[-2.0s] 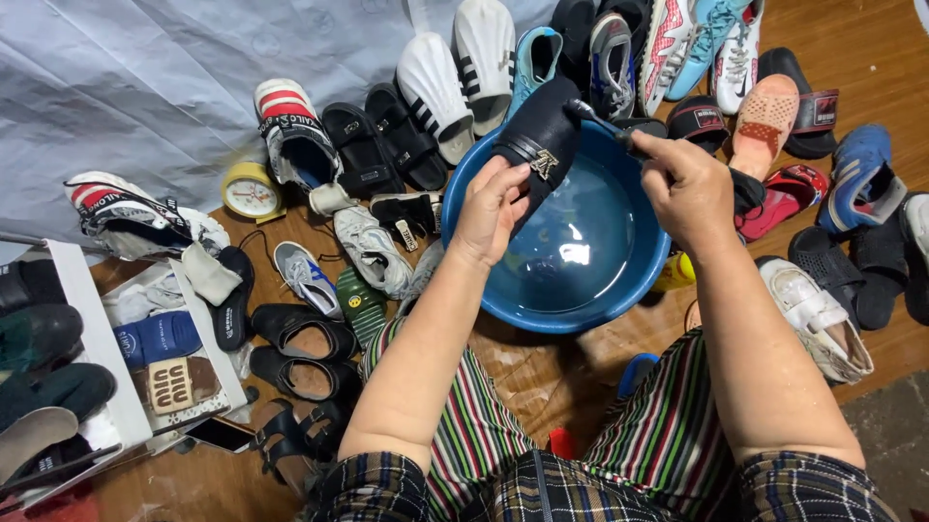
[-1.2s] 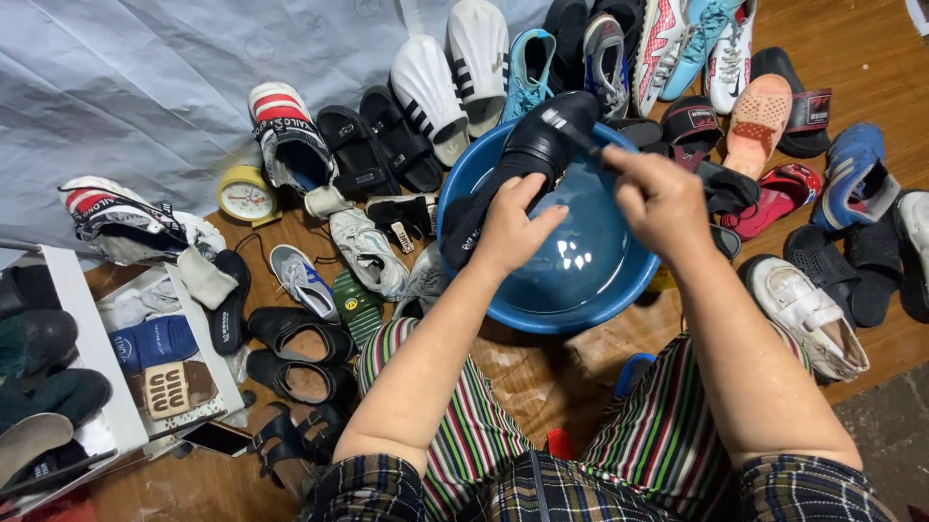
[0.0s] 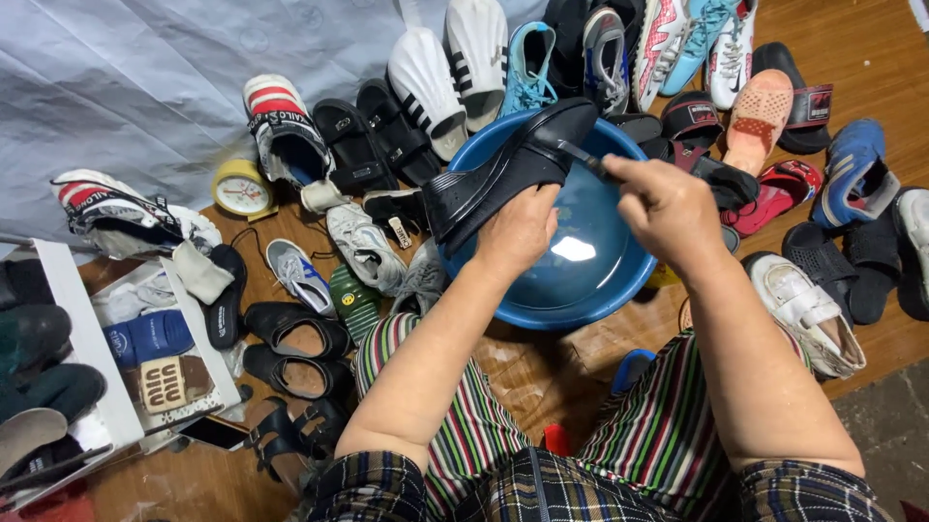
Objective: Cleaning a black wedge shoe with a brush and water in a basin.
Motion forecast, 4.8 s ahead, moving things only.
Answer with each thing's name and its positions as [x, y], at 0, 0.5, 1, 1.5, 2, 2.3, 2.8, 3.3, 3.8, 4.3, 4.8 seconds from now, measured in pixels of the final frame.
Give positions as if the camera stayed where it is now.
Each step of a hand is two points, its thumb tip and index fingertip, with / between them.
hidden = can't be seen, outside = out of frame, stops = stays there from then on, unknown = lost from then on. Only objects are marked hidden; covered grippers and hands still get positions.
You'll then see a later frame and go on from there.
black wedge shoe with gold buckle: [507, 168] [506, 167] [534, 139] [508, 140] [532, 144] [534, 149] [529, 148] [528, 154] [529, 163] [518, 163] [536, 153]
small dark cleaning brush: [584, 157] [587, 149] [600, 188] [565, 221] [579, 139] [570, 147] [594, 112] [587, 120] [592, 124] [581, 151] [561, 150]
left hand: [552, 217]/[556, 183] [551, 212]/[555, 181] [544, 166]/[513, 144] [491, 142]/[492, 139] [497, 131]/[515, 141] [492, 135]/[514, 143] [479, 133]/[522, 151] [474, 134]/[517, 138] [469, 133]/[514, 139] [434, 133]/[494, 137] [475, 138]/[527, 143]
right hand: [632, 187]/[606, 163] [640, 183]/[614, 159] [625, 208]/[619, 197] [590, 233]/[594, 232] [625, 179]/[605, 150] [613, 179]/[586, 151] [633, 154]/[614, 125] [641, 153]/[616, 128] [638, 155]/[610, 129] [636, 173]/[607, 152] [614, 179]/[585, 155]

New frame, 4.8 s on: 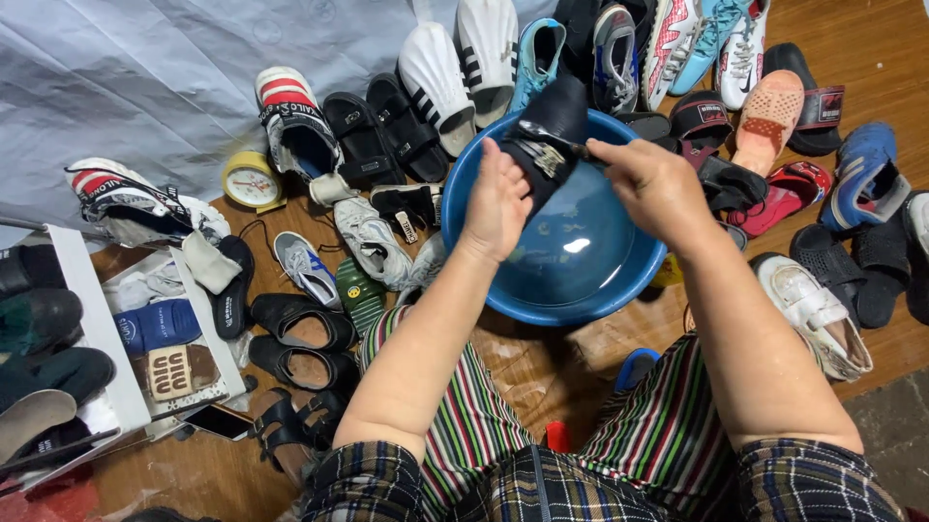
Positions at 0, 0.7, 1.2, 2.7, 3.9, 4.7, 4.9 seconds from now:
black wedge shoe with gold buckle: [541, 146] [528, 129] [529, 145] [521, 156] [506, 124] [507, 144] [487, 132]
small dark cleaning brush: [566, 145] [567, 152] [578, 154] [545, 176] [565, 150] [556, 168] [552, 203]
left hand: [481, 131]/[533, 137] [446, 135]/[521, 111] [571, 194]/[555, 156] [571, 209]/[565, 190] [515, 172]/[499, 98] [462, 139]/[472, 128] [444, 133]/[454, 125]
right hand: [619, 174]/[590, 150] [619, 175]/[592, 158] [625, 172]/[598, 156] [616, 194]/[586, 178] [618, 173]/[598, 153] [590, 191]/[569, 167] [590, 204]/[562, 192]

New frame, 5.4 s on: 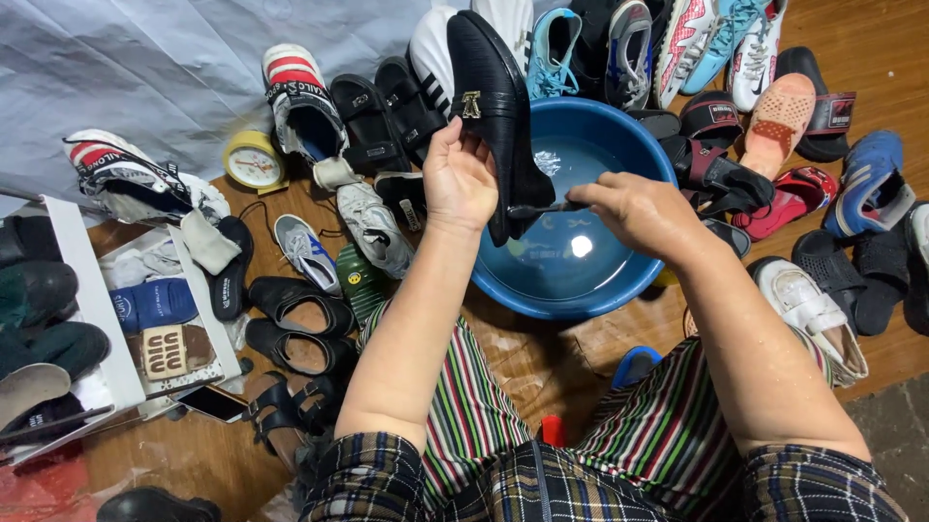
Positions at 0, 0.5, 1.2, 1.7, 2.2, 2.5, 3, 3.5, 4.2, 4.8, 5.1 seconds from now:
black wedge shoe with gold buckle: [498, 122] [491, 123] [480, 105] [511, 100] [499, 103] [500, 109] [503, 110] [520, 108] [513, 115] [501, 109] [546, 110]
small dark cleaning brush: [553, 207] [562, 238] [599, 211] [602, 149] [592, 161] [615, 153] [609, 177] [589, 203] [566, 182] [621, 148] [634, 154]
left hand: [458, 118]/[468, 114] [445, 116]/[454, 117] [426, 109]/[450, 100] [463, 104]/[487, 91] [449, 105]/[474, 96] [447, 99]/[467, 105] [447, 108]/[470, 100] [462, 106]/[487, 94] [467, 109]/[493, 96] [448, 96]/[487, 85] [505, 110]/[537, 102]
right hand: [597, 204]/[575, 199] [609, 223]/[593, 230] [639, 223]/[617, 214] [604, 201]/[608, 167] [594, 219]/[601, 181] [621, 203]/[628, 167] [618, 226]/[620, 188] [589, 250]/[590, 207] [577, 224]/[569, 183] [640, 183]/[635, 157] [620, 254]/[620, 256]

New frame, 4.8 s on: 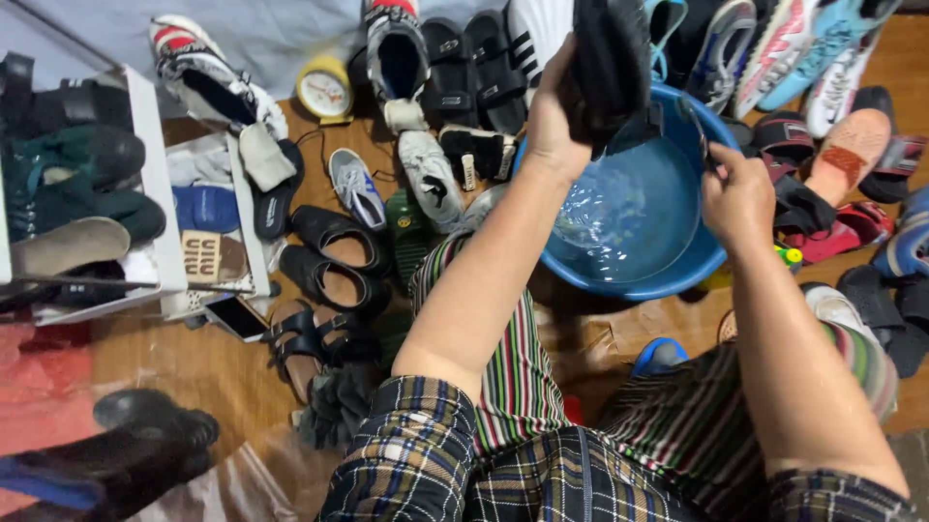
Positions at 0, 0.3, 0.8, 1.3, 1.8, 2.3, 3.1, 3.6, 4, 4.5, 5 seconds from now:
black wedge shoe with gold buckle: [611, 70] [659, 76] [648, 96] [666, 106] [626, 122] [604, 124] [623, 114] [661, 106] [672, 101] [650, 99] [668, 129]
small dark cleaning brush: [703, 138] [715, 145] [732, 156] [739, 102] [705, 110] [703, 106] [736, 98] [742, 89] [729, 101] [694, 115] [746, 82]
left hand: [563, 45]/[602, 43] [620, 68]/[648, 68] [607, 76]/[655, 96] [628, 80]/[661, 90] [680, 184]/[655, 160] [656, 182]/[652, 141] [670, 179]/[654, 140] [674, 159]/[666, 122] [655, 136]/[662, 113] [632, 122]/[635, 101] [640, 138]/[646, 127]
right hand: [713, 175]/[714, 148] [660, 251]/[658, 253] [755, 175]/[747, 162] [772, 152]/[764, 116] [733, 167]/[724, 129] [742, 164]/[726, 128] [763, 154]/[758, 107] [769, 145]/[763, 102] [763, 147]/[759, 109] [743, 163]/[732, 127] [788, 136]/[781, 96]

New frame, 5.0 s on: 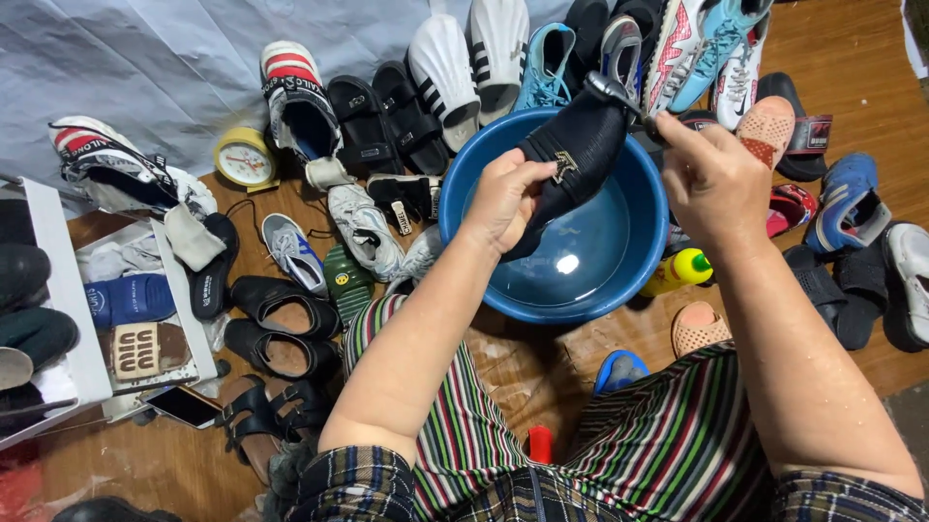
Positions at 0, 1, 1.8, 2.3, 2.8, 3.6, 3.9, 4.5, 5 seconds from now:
black wedge shoe with gold buckle: [572, 157] [564, 159] [534, 143] [518, 158] [521, 156] [515, 160] [519, 165] [516, 160] [521, 149]
small dark cleaning brush: [631, 106] [637, 111] [608, 128] [625, 127] [643, 113] [569, 173] [597, 142] [655, 137] [544, 260]
left hand: [546, 169]/[552, 156] [537, 174]/[544, 161] [567, 187]/[561, 174] [563, 196]/[566, 181] [560, 193]/[568, 179] [556, 199]/[572, 206] [561, 180]/[573, 189] [554, 182]/[573, 176] [563, 179]/[566, 174]
right hand: [680, 152]/[664, 116] [682, 153]/[666, 120] [648, 175]/[631, 142] [670, 162]/[655, 136] [686, 160]/[674, 125] [628, 202]/[592, 179] [650, 171]/[626, 156] [687, 157]/[676, 139] [568, 267]/[562, 265]

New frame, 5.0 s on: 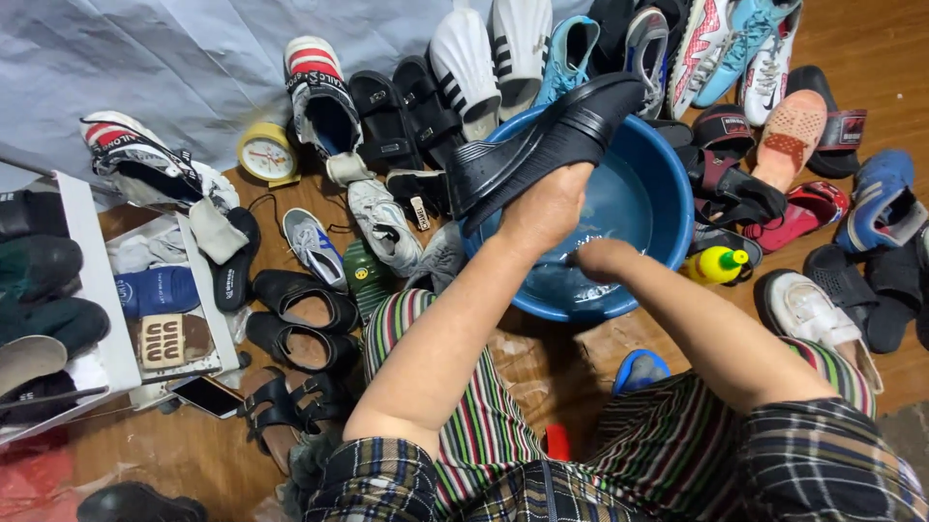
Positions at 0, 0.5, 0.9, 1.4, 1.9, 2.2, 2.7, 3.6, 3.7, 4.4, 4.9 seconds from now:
black wedge shoe with gold buckle: [540, 149] [524, 154] [537, 160] [538, 159] [557, 151] [580, 137] [577, 137] [568, 153] [577, 157] [531, 130] [532, 127]
small dark cleaning brush: [560, 261] [696, 122] [672, 119] [652, 127] [634, 129] [621, 137] [628, 121] [635, 117] [648, 108] [564, 193] [559, 216]
left hand: [582, 180]/[585, 174] [566, 183]/[576, 170] [575, 197]/[586, 182] [582, 197]/[580, 183] [594, 188]/[584, 165] [591, 177]/[583, 145] [577, 153]/[568, 135] [554, 138]/[519, 157] [560, 140]/[526, 160] [478, 114]/[515, 107] [457, 106]/[515, 107]
right hand: [585, 268]/[579, 266] [747, 184]/[732, 135] [715, 180]/[700, 141] [695, 181]/[679, 143] [672, 187]/[650, 143] [665, 192]/[638, 153] [680, 178]/[652, 140] [684, 171]/[661, 131] [699, 161]/[674, 122] [628, 218]/[596, 190] [612, 233]/[586, 207]

